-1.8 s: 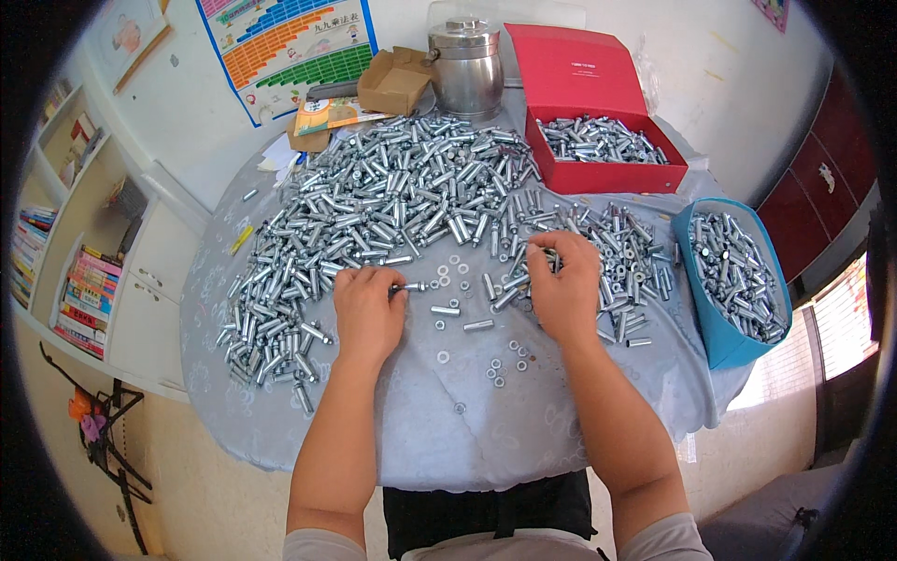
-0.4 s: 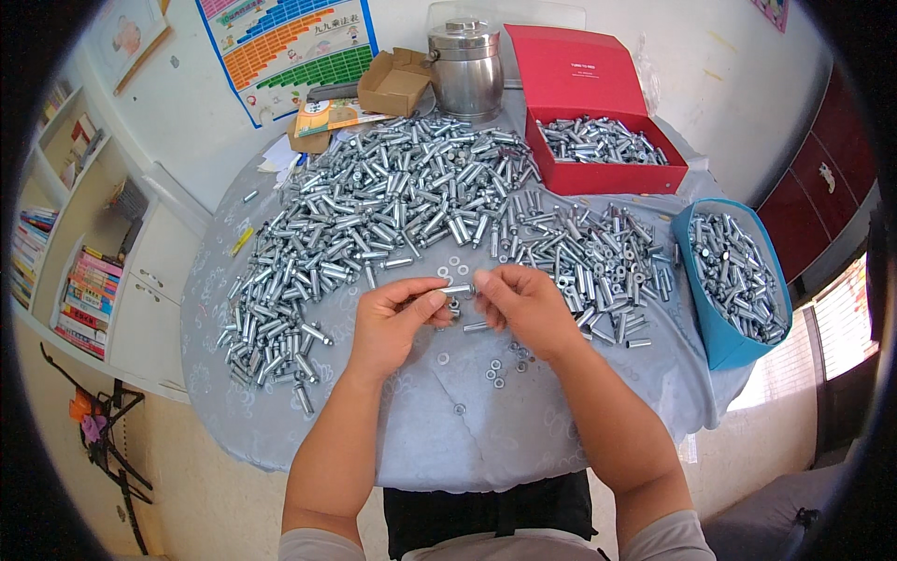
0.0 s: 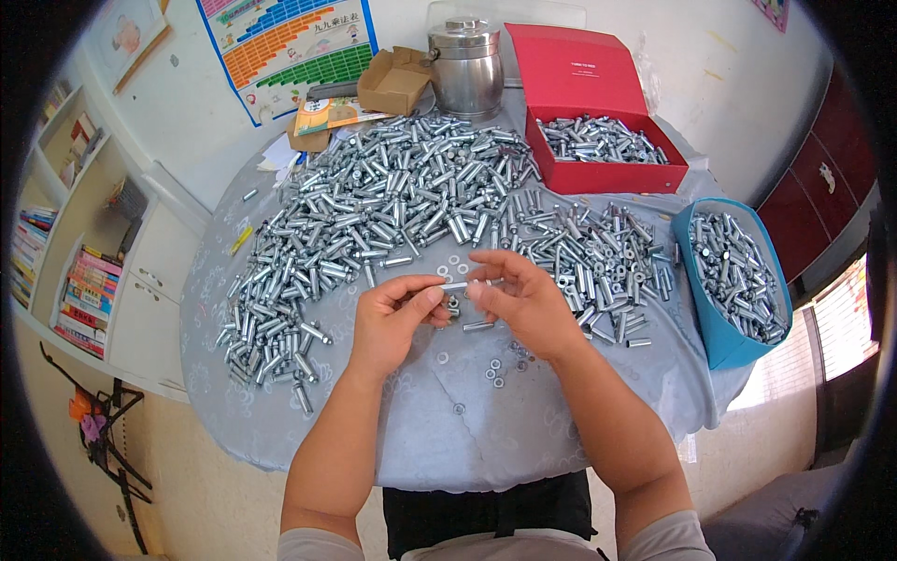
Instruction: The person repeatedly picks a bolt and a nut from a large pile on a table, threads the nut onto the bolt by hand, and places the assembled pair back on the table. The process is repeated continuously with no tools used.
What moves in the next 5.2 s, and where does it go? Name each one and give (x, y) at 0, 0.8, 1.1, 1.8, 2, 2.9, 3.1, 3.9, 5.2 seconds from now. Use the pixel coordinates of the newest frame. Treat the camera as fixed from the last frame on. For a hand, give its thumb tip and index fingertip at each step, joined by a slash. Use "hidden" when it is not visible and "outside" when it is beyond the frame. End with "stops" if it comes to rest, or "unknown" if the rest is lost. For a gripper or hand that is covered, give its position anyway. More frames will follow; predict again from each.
silver expansion bolt: (455, 286) (447, 285) (450, 293) (419, 300) (416, 333) stops
silver expansion bolt: (370, 275) (370, 275) (370, 275) (370, 275) (369, 275) (454, 295) (452, 290) stops
left hand: (435, 292)/(443, 281) (431, 288)/(438, 279) (446, 300)/(449, 285) (422, 294)/(425, 287) (374, 277)/(373, 267) (445, 307)/(450, 290) (440, 300)/(442, 284) (434, 292)/(438, 282) (432, 286)/(436, 282)
right hand: (475, 284)/(473, 280) (485, 274)/(481, 273) (475, 287)/(472, 292) (496, 274)/(493, 270) (495, 277)/(492, 266) (474, 284)/(478, 292) (475, 286)/(473, 289) stops

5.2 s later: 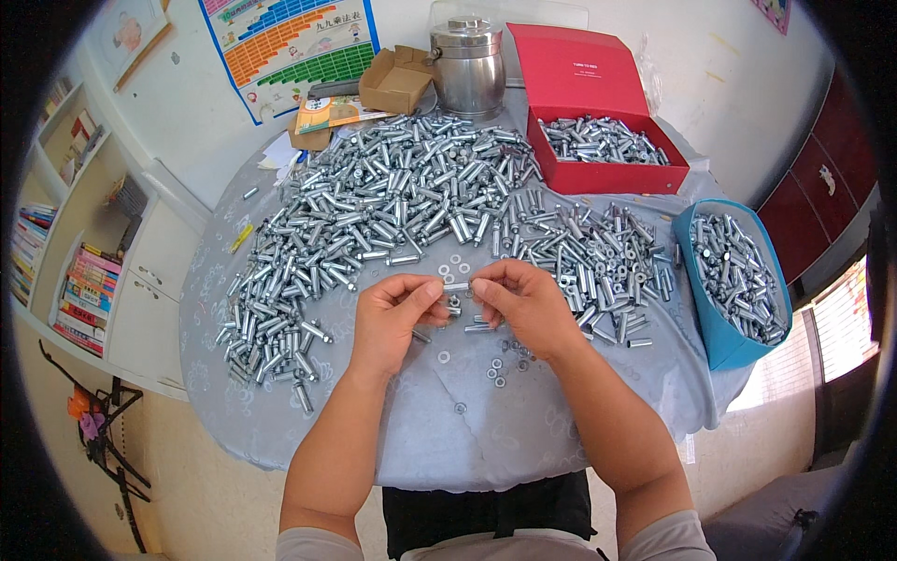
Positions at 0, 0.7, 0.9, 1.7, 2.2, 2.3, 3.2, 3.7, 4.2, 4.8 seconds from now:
silver expansion bolt: (454, 288) (458, 290) (450, 295) (426, 307) stops
silver expansion bolt: (341, 278) (341, 278) (341, 278) (349, 285) (453, 296) (457, 291) (461, 286) (459, 286) (460, 287) (455, 296)
left hand: (434, 285)/(438, 281) (438, 289)/(441, 283) (444, 296)/(445, 287) (339, 293)/(338, 273) (441, 306)/(442, 290) (444, 303)/(444, 289) (440, 295)/(443, 288) (440, 294)/(443, 287) (440, 291)/(443, 291) (443, 293)/(450, 289)

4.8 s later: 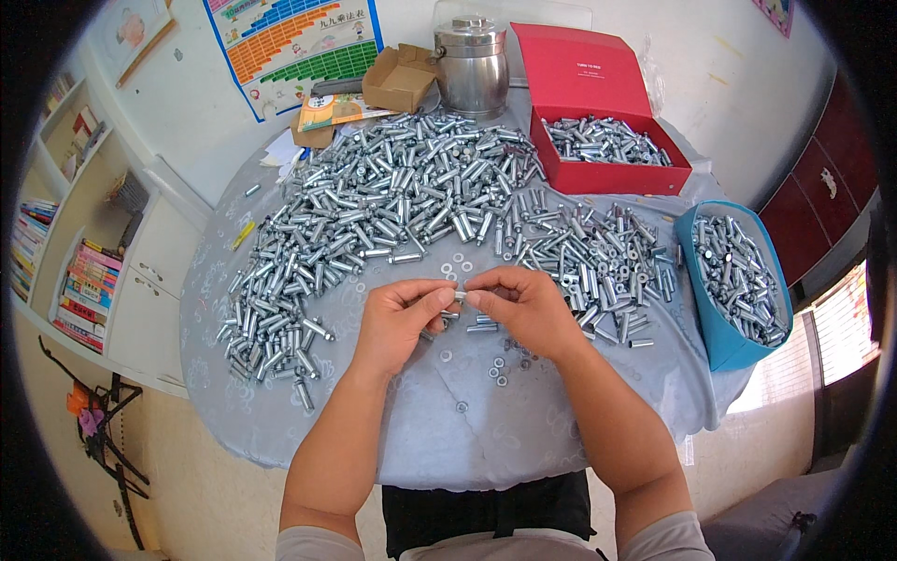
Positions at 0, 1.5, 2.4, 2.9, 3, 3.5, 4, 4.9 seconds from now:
silver expansion bolt: (405, 258) (407, 281) (455, 290) (466, 289) stops
left hand: (445, 291)/(452, 288) (404, 289)/(402, 272) (451, 298)/(446, 284) (446, 298)/(451, 286) (445, 296)/(450, 284) (438, 288)/(445, 280) stops
right hand: (477, 295)/(473, 287) (498, 276)/(497, 273) (477, 286)/(478, 298) (486, 278)/(484, 284) (485, 279)/(484, 283) (485, 282)/(484, 279) (482, 289)/(479, 279) (480, 281)/(477, 279)

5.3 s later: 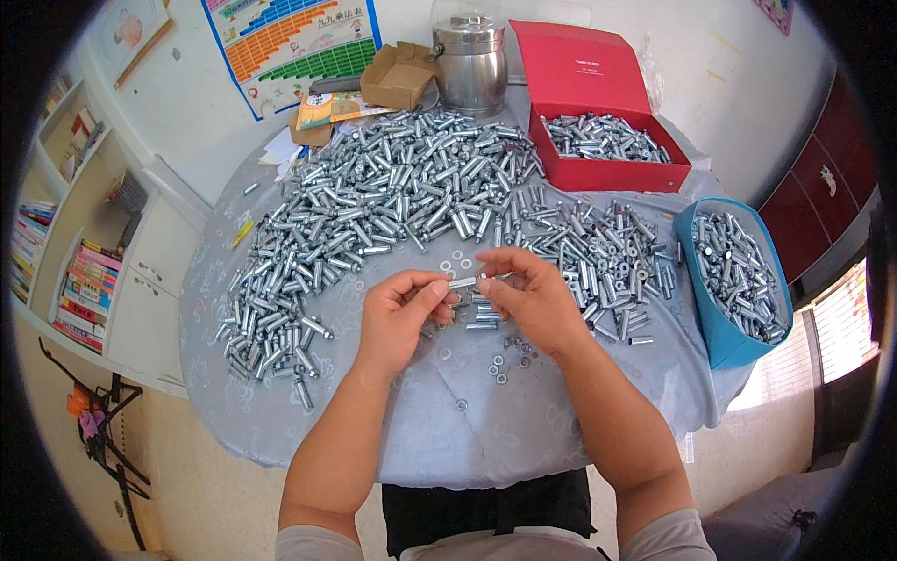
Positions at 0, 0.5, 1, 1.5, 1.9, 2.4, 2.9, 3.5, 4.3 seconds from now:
silver expansion bolt: (462, 282) (458, 276) (463, 281) (432, 295) (422, 290) stops
silver expansion bolt: hidden hidden hidden hidden (347, 267) (379, 279) (455, 282) (463, 280) (463, 283)
left hand: (441, 285)/(447, 281) (431, 279)/(438, 275) (440, 289)/(442, 283) (416, 297)/(420, 283) (349, 285)/(351, 261) (389, 274)/(390, 260) (452, 291)/(452, 260) (444, 293)/(449, 277) (446, 290)/(452, 277)
right hand: (482, 280)/(481, 274) (487, 280)/(483, 269) (484, 284)/(484, 281) (500, 280)/(500, 265) (500, 276)/(501, 258) (494, 272)/(493, 261) (481, 274)/(481, 286) (485, 279)/(481, 277) (482, 285)/(481, 276)

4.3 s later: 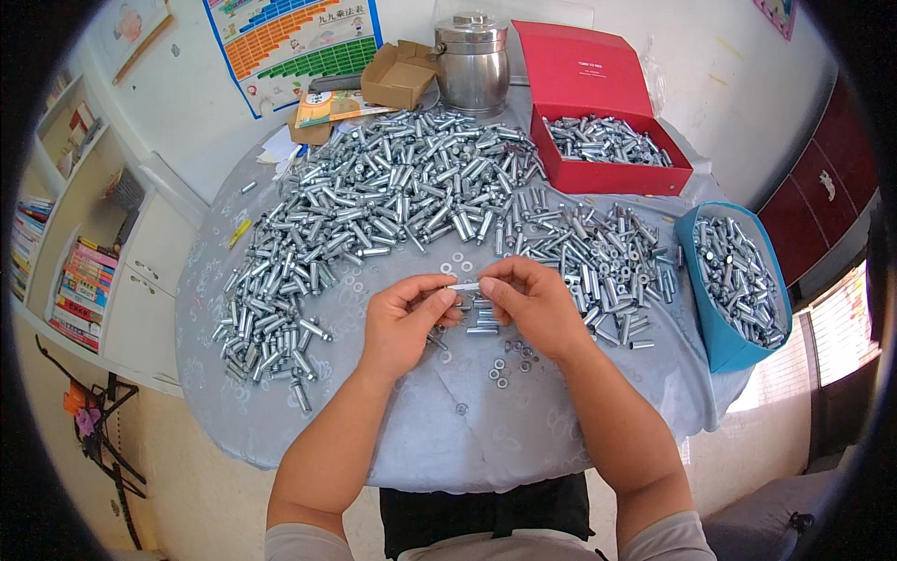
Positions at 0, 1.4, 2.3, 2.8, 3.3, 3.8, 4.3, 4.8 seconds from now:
silver expansion bolt: (464, 286) (462, 281) (460, 288) (451, 304) stops
silver expansion bolt: hidden hidden hidden hidden hidden hidden (379, 269) (406, 285)
left hand: (446, 293)/(452, 280) (438, 282)/(447, 287) (442, 290)/(450, 284) (394, 279)/(395, 265) (364, 255)/(376, 215) (382, 280)/(384, 256) (387, 277)/(379, 269) (409, 283)/(410, 280)

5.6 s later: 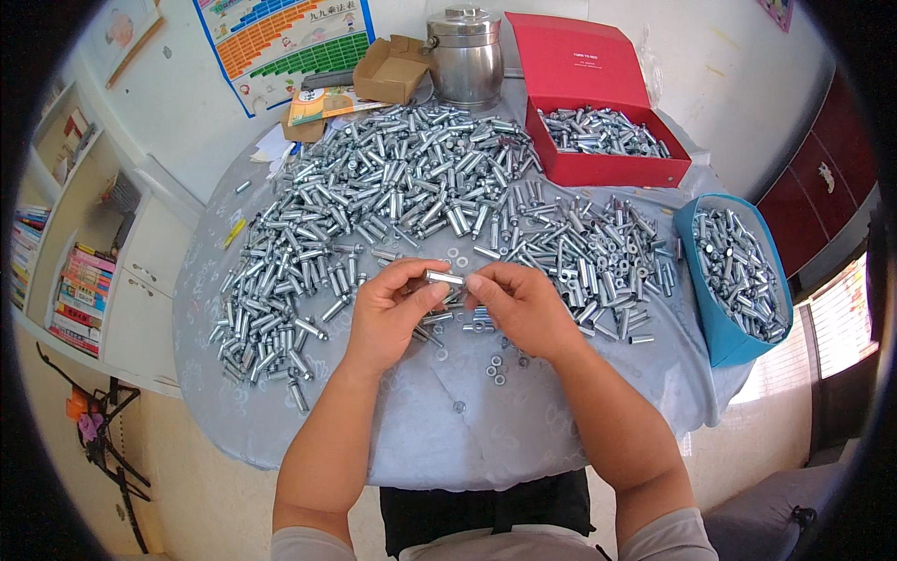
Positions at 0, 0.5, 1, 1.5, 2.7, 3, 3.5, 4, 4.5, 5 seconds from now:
silver expansion bolt: (446, 278) (458, 287) (460, 283) (462, 285) (453, 283) (455, 284) (455, 284) (484, 275) (522, 235) hidden
left hand: (441, 289)/(444, 267) (439, 292)/(447, 283) (440, 286)/(450, 280) (447, 289)/(454, 278) (434, 274)/(436, 284) (434, 273)/(434, 287) (429, 270)/(431, 285) (424, 271)/(432, 273) (416, 280)/(414, 271) (438, 291)/(429, 277)
right hand: (473, 282)/(472, 298) (475, 284)/(474, 286) (476, 286)/(472, 274) (479, 282)/(474, 276) (478, 278)/(476, 276) (476, 293)/(477, 281) (482, 283)/(475, 274) (495, 266)/(487, 265) (527, 245)/(525, 239) (529, 252)/(533, 231)

